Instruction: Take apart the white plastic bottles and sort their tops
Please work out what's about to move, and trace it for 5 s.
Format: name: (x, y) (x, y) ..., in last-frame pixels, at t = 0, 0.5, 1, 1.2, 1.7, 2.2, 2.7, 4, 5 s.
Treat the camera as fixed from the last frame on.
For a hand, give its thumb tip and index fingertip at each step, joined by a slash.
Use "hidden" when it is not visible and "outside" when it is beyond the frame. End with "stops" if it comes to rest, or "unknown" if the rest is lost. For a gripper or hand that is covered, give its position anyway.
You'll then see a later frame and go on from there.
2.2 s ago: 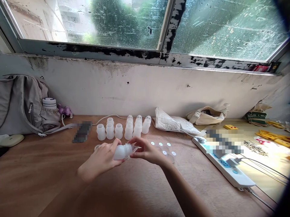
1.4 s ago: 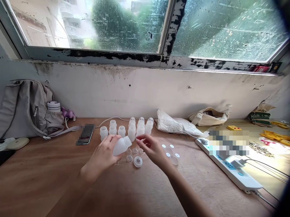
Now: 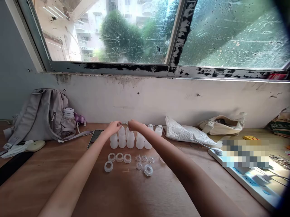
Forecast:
white screw collar ring: (148, 171) (148, 171) (148, 171) (148, 171) (140, 183) (138, 183) (130, 175) (118, 168) (118, 168)
clear silicone nipple: (148, 169) (148, 169) (148, 169) (148, 169) (142, 182) (141, 182) (149, 167) (147, 167) (146, 167)

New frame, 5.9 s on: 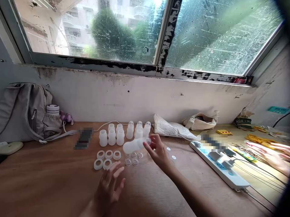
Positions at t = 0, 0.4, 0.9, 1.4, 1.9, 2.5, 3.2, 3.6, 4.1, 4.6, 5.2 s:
white plastic bottle body: (132, 146) (126, 185) (125, 181) (121, 177) (112, 165) (126, 180) (121, 188) (119, 188) (117, 178) (120, 182) (120, 183)
clear dome bottle cap: (147, 142) (142, 176) (142, 177) (151, 172) (155, 159) stops
white screw collar ring: (143, 143) (139, 178) (139, 178) (133, 172) (123, 155) (139, 169) (127, 164) (126, 163) (125, 160) (127, 161) (130, 164)
clear silicone nipple: (147, 142) (143, 175) (143, 176) (139, 170) (128, 150) (143, 165) (129, 158) (128, 156) (127, 155) (129, 155) (132, 158)
left hand: (121, 179)/(123, 169) (130, 189)/(123, 176) (127, 174)/(123, 181) (115, 166)/(118, 181) (111, 163)/(114, 167) (131, 189)/(127, 172) (118, 202)/(127, 196) (121, 193)/(126, 192) (124, 188)/(123, 183) (123, 190)/(125, 188) (126, 193)/(126, 190)
right hand: (144, 143)/(147, 140) (139, 166)/(140, 174) (143, 167)/(146, 179) (154, 166)/(150, 164) (155, 158)/(155, 154) (139, 174)/(134, 164) (122, 167)/(121, 165) (125, 165)/(117, 158) (122, 163)/(129, 163) (132, 161)/(128, 154) (130, 156)/(133, 158)

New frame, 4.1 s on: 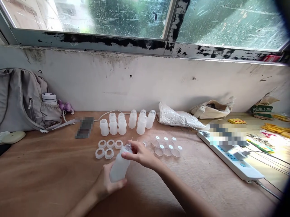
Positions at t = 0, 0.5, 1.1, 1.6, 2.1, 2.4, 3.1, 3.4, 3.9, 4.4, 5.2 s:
white plastic bottle body: (119, 167) (122, 171) (123, 172) (121, 173) (123, 173) (123, 173) (119, 158) (119, 159) (131, 133) (130, 128) (131, 128)
white screw collar ring: (126, 151) (129, 152) (132, 155) (131, 154) (132, 154) (133, 153) (134, 164) (133, 166) (133, 166) (133, 166) (130, 168)
clear silicone nipple: (129, 146) (131, 146) (134, 149) (134, 148) (136, 149) (137, 148) (134, 160) (133, 164) stops
left hand: (126, 180)/(124, 174) (124, 183)/(127, 179) (128, 185)/(127, 181) (118, 179)/(129, 177) (122, 181)/(128, 175) (121, 178)/(128, 175) (124, 165)/(117, 152) (125, 168)/(117, 155) (121, 166)/(120, 155) (124, 175)/(127, 164) (132, 172)/(133, 164)
right hand: (123, 155)/(130, 155) (134, 153)/(130, 146) (132, 147)/(136, 149) (137, 148)/(135, 147) (136, 145)/(138, 148) (136, 145)/(137, 147) (134, 161)/(135, 160) (127, 157)/(128, 148) (135, 128)/(137, 129) (131, 124)/(131, 124) (132, 167)/(132, 165)

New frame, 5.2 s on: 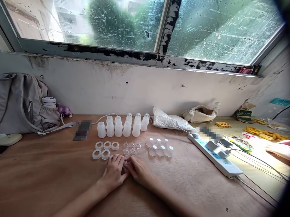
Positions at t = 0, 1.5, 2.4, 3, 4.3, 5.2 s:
white screw collar ring: (126, 166) (119, 155) (116, 152) stops
clear silicone nipple: (127, 164) (140, 152) stops
white plastic bottle body: (129, 121) (129, 121) (129, 121) (129, 121) (124, 128) (127, 166)
clear dome bottle cap: (130, 115) (130, 115) (130, 115) (130, 115) (140, 118) (143, 162)
white screw collar ring: (129, 119) (129, 119) (129, 119) (129, 119) (135, 121) (140, 163)
clear silicone nipple: hidden hidden hidden hidden (140, 118) (144, 162)
left hand: (127, 170)/(128, 162) (120, 159)/(120, 151) (118, 154)/(117, 142) (118, 155)/(118, 145) (118, 157)/(109, 143) (128, 167)/(126, 165)
right hand: (127, 166)/(127, 164) (139, 152)/(138, 151) (141, 152)/(139, 150) (139, 151)/(139, 145) (140, 117)/(139, 116) (144, 152)/(145, 162)

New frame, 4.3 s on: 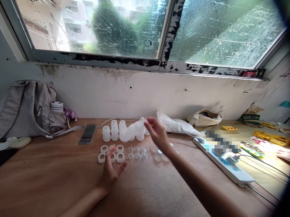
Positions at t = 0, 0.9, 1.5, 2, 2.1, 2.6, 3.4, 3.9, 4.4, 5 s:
white plastic bottle body: (130, 133) (133, 172) (136, 170) (118, 170) (119, 170) (140, 160) (133, 180) (127, 167) (124, 167) (121, 166)
clear dome bottle cap: (145, 123) (148, 169) (153, 162) (161, 166) stops
white screw collar ring: (141, 125) (147, 168) (149, 164) (129, 160) (130, 160) (147, 149) (144, 161) (136, 157) (132, 161) (130, 160)
clear silicone nipple: (145, 123) (151, 166) (154, 162) (134, 157) (135, 156) (149, 147) (147, 159) (141, 153) (137, 158) (135, 158)
left hand: (124, 162)/(115, 148) (135, 172)/(132, 171) (136, 171)/(133, 172) (119, 169)/(118, 170) (121, 169)/(120, 168) (149, 170)/(144, 156) (145, 191)/(142, 180) (138, 177)/(134, 170) unknown
right hand: (145, 122)/(144, 121) (150, 157)/(151, 167) (157, 150)/(159, 161) (160, 162)/(163, 160) (160, 162)/(162, 159) (140, 145)/(145, 152) (137, 161)/(146, 164) (137, 159)/(135, 154) (134, 167)/(129, 157) (132, 164)/(127, 155)

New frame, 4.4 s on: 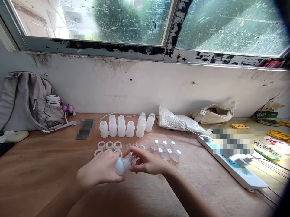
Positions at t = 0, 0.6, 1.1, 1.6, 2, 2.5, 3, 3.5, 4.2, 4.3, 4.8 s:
white plastic bottle body: (118, 167) (115, 166) (113, 160) (110, 154) (116, 150) (126, 113) (128, 122) stops
white screw collar ring: (127, 162) (125, 160) (127, 159) (131, 167) (129, 167) (129, 167) (128, 168) (129, 168) (117, 155) (119, 157) (121, 162)
clear silicone nipple: (132, 159) (131, 158) (133, 156) (131, 164) (129, 164) (129, 164) (129, 165) (129, 166) (120, 155) (122, 157) (124, 161)
right hand: (129, 168)/(124, 157) (127, 165)/(123, 154) (130, 168)/(127, 155) (131, 172)/(128, 162) (129, 148)/(128, 145) (135, 113)/(136, 114) (132, 118)/(130, 119) (129, 118)/(127, 118) (122, 156)/(122, 154) (123, 158)/(123, 157) (130, 162)/(125, 160)

